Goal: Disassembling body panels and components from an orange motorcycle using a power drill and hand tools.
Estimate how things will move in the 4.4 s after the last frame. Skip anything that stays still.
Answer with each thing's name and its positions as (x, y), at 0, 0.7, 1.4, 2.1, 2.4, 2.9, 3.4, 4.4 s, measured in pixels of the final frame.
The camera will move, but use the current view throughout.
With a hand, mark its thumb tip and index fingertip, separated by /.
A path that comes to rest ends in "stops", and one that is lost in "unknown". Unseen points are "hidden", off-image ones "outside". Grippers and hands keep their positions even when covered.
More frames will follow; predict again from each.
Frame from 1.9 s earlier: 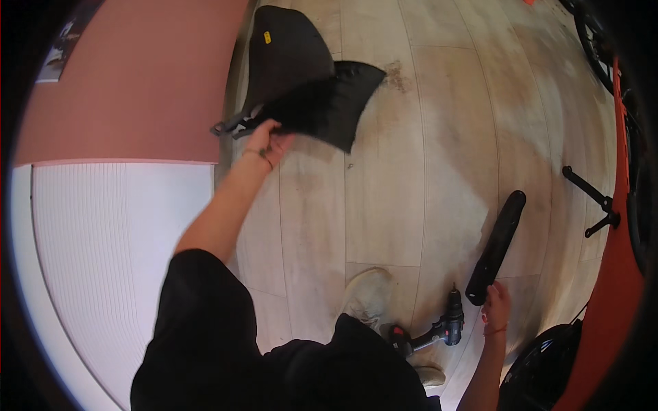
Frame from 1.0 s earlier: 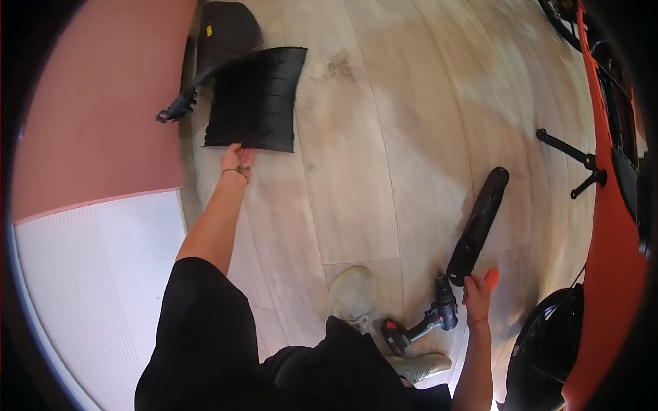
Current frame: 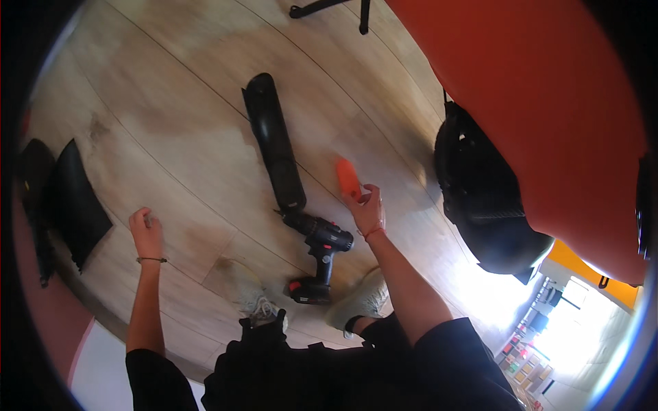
small orange plastic cover: (349, 179) (332, 187) (319, 155) (457, 281) (486, 303) (488, 358) (513, 328) (501, 325)
left hand: (152, 221)/(148, 212) (288, 246)/(289, 237) (268, 375)/(267, 372) outside outside outside outside (494, 409)/(486, 406)
right hand: (346, 196)/(363, 190) (335, 197)/(341, 203) (344, 162)/(344, 168) (472, 255)/(476, 259) (498, 284)/(500, 287) (494, 340)/(491, 341) (507, 325)/(504, 327) (489, 331)/(481, 336)

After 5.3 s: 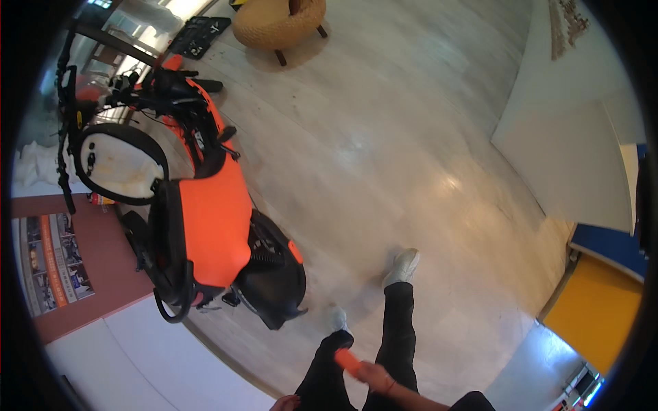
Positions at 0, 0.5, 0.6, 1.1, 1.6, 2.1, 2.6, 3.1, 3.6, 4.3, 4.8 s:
small orange plastic cover: (349, 362) (374, 336) (370, 320) (332, 163) (314, 142) (328, 108) (354, 80) (335, 67) (332, 70) (340, 52) (332, 53)
left hand: (294, 401)/(298, 396) (385, 344)/(383, 341) (386, 324)/(387, 323) (336, 157)/(344, 162) (320, 132)/(327, 138) (330, 102)/(335, 105) (352, 73)/(358, 80) (335, 64)/(337, 63) (331, 66)/(332, 68) (334, 46)/(340, 51) (324, 48)/(335, 52)
right hand: (359, 373)/(357, 373) (390, 346)/(385, 339) (387, 331)/(380, 317) (343, 161)/(344, 158) (327, 128)/(328, 133) (356, 141)/(352, 148) (325, 139)/(322, 150) (315, 136)/(308, 138) (310, 125)/(307, 127) (317, 99)/(313, 106) (330, 99)/(328, 105)

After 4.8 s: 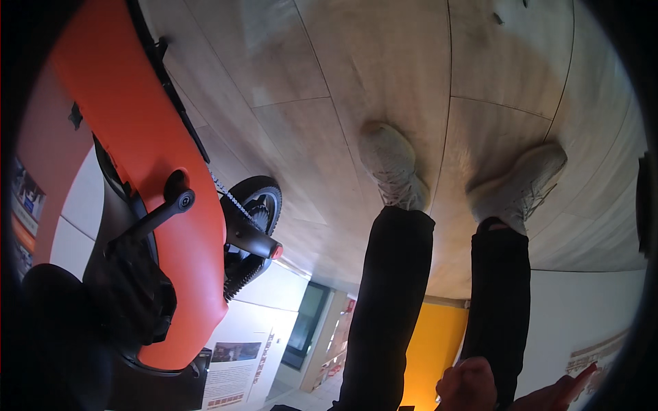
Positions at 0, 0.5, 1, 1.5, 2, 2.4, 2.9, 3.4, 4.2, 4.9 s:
small orange plastic cover: (582, 378) (497, 333) (500, 335) (506, 338) (523, 345) (501, 277) (452, 361) outside hidden hidden
right hand: (473, 371)/(462, 366) (549, 243)/(547, 222) (500, 42)/(510, 35) outside outside (561, 149)/(562, 152) unknown

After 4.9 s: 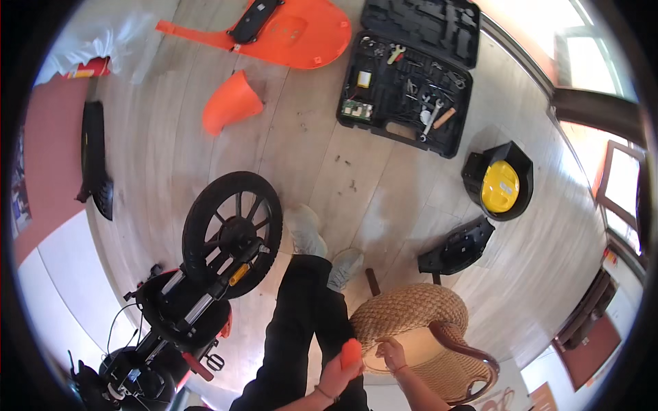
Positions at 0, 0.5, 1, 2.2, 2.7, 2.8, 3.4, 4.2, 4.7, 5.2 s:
small orange plastic cover: (351, 354) (364, 289) (381, 250) (373, 259) (361, 256) (360, 257) (374, 255) (406, 240) (402, 233) (403, 222)
flat brass-colored wrench: (396, 53) (396, 53) (396, 53) (396, 53) (396, 53) (396, 53) (396, 53) (396, 53) (396, 53) (394, 78)
left hand: (358, 359)/(359, 355) (371, 293)/(373, 291) (397, 248)/(397, 247) (387, 256)/(387, 255) (377, 251)/(377, 251) (377, 252)/(377, 252) (390, 254)/(390, 256) (420, 241)/(420, 250) (415, 234)/(417, 243) (417, 223)/(419, 233)
right hand: (383, 341)/(376, 340) (401, 280)/(396, 276) (404, 231)/(399, 226) (387, 222)/(383, 221) (362, 194)/(365, 192) (362, 191)/(365, 190) (364, 177)/(363, 169) (395, 111)/(396, 101) (393, 136)/(393, 129) (391, 98)/(397, 85)

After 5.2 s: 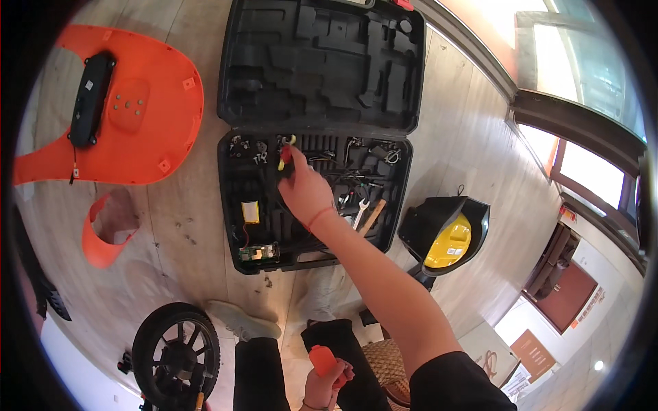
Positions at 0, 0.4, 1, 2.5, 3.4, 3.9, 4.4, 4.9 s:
small orange plastic cover: (325, 363) (326, 361) (326, 362) (337, 362) (337, 362) (342, 361) stops
left hand: (339, 363)/(343, 370) (343, 360)/(344, 370) (341, 360)/(344, 369) (352, 361)/(356, 370) (352, 359)/(356, 365) (358, 361)/(358, 363) stops
right hand: (286, 183)/(293, 154) (283, 192)/(285, 176) (287, 184)/(291, 161) (246, 170)/(243, 150) (360, 164)/(369, 143) (375, 172)/(382, 154) (362, 163)/(364, 146) (353, 192)/(355, 178)

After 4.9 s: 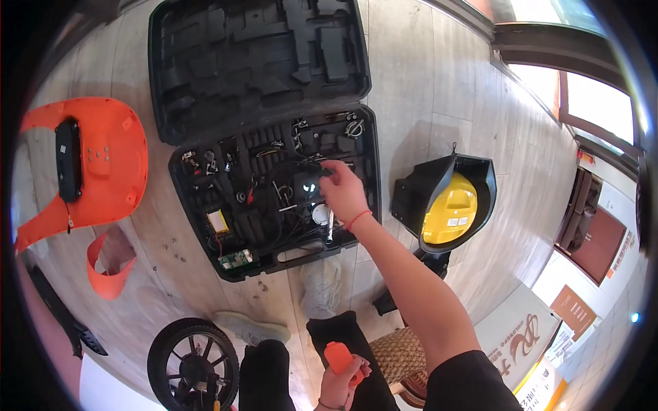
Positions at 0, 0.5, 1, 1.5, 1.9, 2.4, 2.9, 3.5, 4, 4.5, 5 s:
small silver screw: hidden hidden (317, 185) (329, 224) (295, 233) (338, 165) hidden hidden hidden hidden hidden
small silver screw: hidden hidden hidden hidden hidden hidden hidden hidden hidden (279, 278) (213, 284)
left hand: (356, 360)/(360, 362) (357, 357)/(361, 362) (359, 362)/(363, 362) (360, 369)/(362, 367) (358, 372)/(361, 370) (359, 372)/(362, 371) (362, 369)/(366, 372) (362, 365)/(367, 369) (366, 369)/(370, 368) (362, 373)/(364, 372) (358, 376)/(361, 374)
right hand: (320, 179)/(322, 164) (303, 150)/(302, 143) (329, 181)/(319, 182) (335, 219)/(324, 224) (313, 225)/(304, 228) (341, 167)/(337, 163) (315, 176)/(318, 160) (320, 157)/(325, 157) (317, 173)/(313, 169) (298, 286)/(278, 268) (274, 310)/(253, 297)

